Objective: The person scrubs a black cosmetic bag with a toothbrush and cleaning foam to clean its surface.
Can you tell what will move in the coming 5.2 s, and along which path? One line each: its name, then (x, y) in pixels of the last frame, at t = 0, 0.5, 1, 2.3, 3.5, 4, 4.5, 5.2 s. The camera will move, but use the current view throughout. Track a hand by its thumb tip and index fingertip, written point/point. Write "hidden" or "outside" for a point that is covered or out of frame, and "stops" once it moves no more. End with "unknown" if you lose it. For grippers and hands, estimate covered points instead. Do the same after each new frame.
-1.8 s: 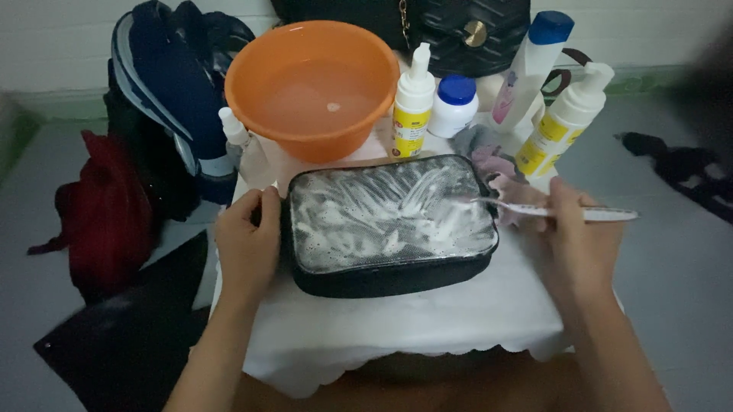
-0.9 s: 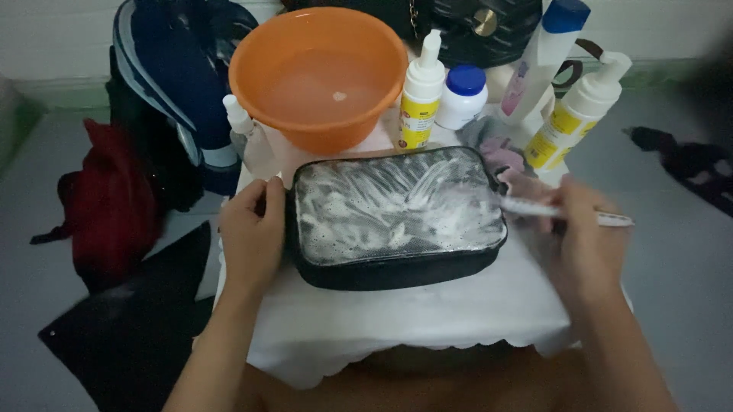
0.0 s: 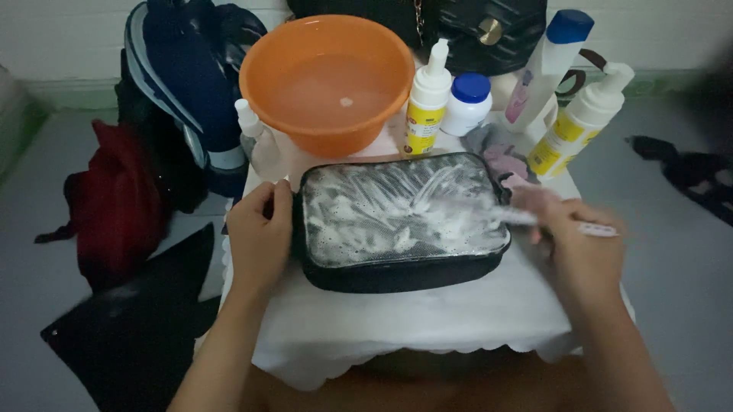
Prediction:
white and purple toothbrush: (525, 217) (540, 204) (516, 218) (535, 215) (481, 300) (462, 308) (432, 309) (464, 292)
right hand: (550, 199)/(541, 214) (545, 203)/(531, 213) (552, 196)/(537, 206) (565, 191)/(547, 204) (513, 309)/(494, 308) (484, 337)/(461, 314) (443, 314)/(423, 308) (489, 294)/(474, 281)

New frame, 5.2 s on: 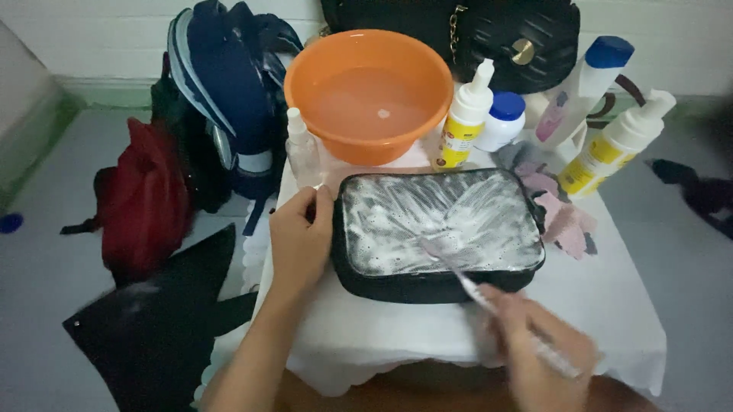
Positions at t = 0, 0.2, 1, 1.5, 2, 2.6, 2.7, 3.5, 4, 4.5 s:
white and purple toothbrush: (490, 304) (497, 311) (451, 281) (483, 322) (497, 297) (465, 271) (497, 251) (465, 236) (517, 225) (531, 228)
right hand: (516, 308)/(500, 294) (523, 307)/(510, 291) (456, 286)/(444, 291) (506, 328)/(492, 315) (504, 299)/(487, 291) (475, 263)/(469, 252) (481, 258)/(477, 248) (466, 236)/(459, 221) (506, 222)/(502, 213) (529, 221)/(523, 212)

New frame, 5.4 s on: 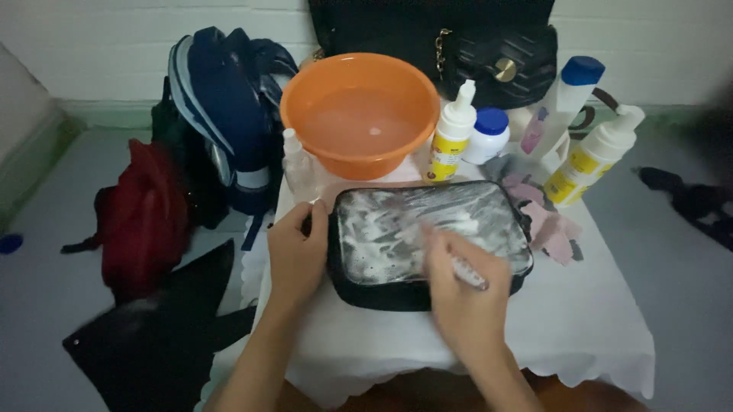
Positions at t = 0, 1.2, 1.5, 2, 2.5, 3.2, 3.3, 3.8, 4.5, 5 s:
white and purple toothbrush: (434, 244) (398, 227) (416, 295) (470, 318) (456, 337) (520, 336) (521, 334) (453, 315) (432, 296) (528, 287)
right hand: (426, 250)/(414, 238) (392, 223)/(375, 227) (422, 290)/(399, 283) (474, 328)/(452, 314) (467, 319)/(463, 338) (521, 346)/(508, 338) (524, 331)/(506, 330) (458, 315)/(440, 301) (439, 292)/(422, 293) (517, 286)/(501, 285)

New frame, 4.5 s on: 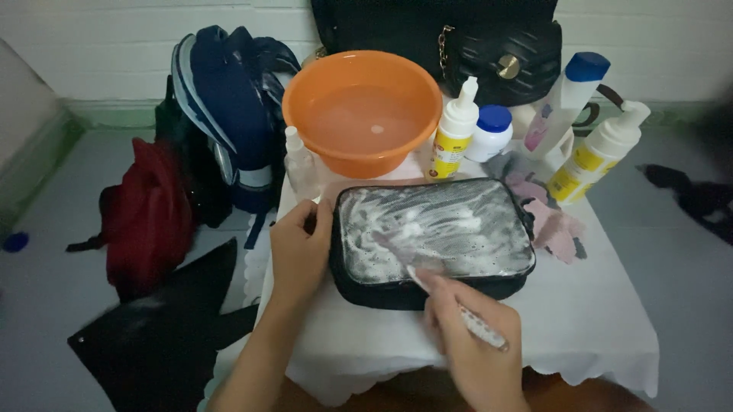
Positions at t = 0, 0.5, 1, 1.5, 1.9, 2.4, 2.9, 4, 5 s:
white and purple toothbrush: (435, 292) (532, 283) (519, 276) (460, 258) (439, 254) (434, 250) (531, 234) (509, 323) (477, 323)
right hand: (443, 288)/(426, 288) (521, 282)/(505, 281) (518, 270)/(512, 257) (469, 252)/(453, 248) (432, 251)/(424, 247) (429, 253)/(415, 235) (530, 232)/(529, 229) (494, 312)/(487, 302) (485, 297)/(478, 314)

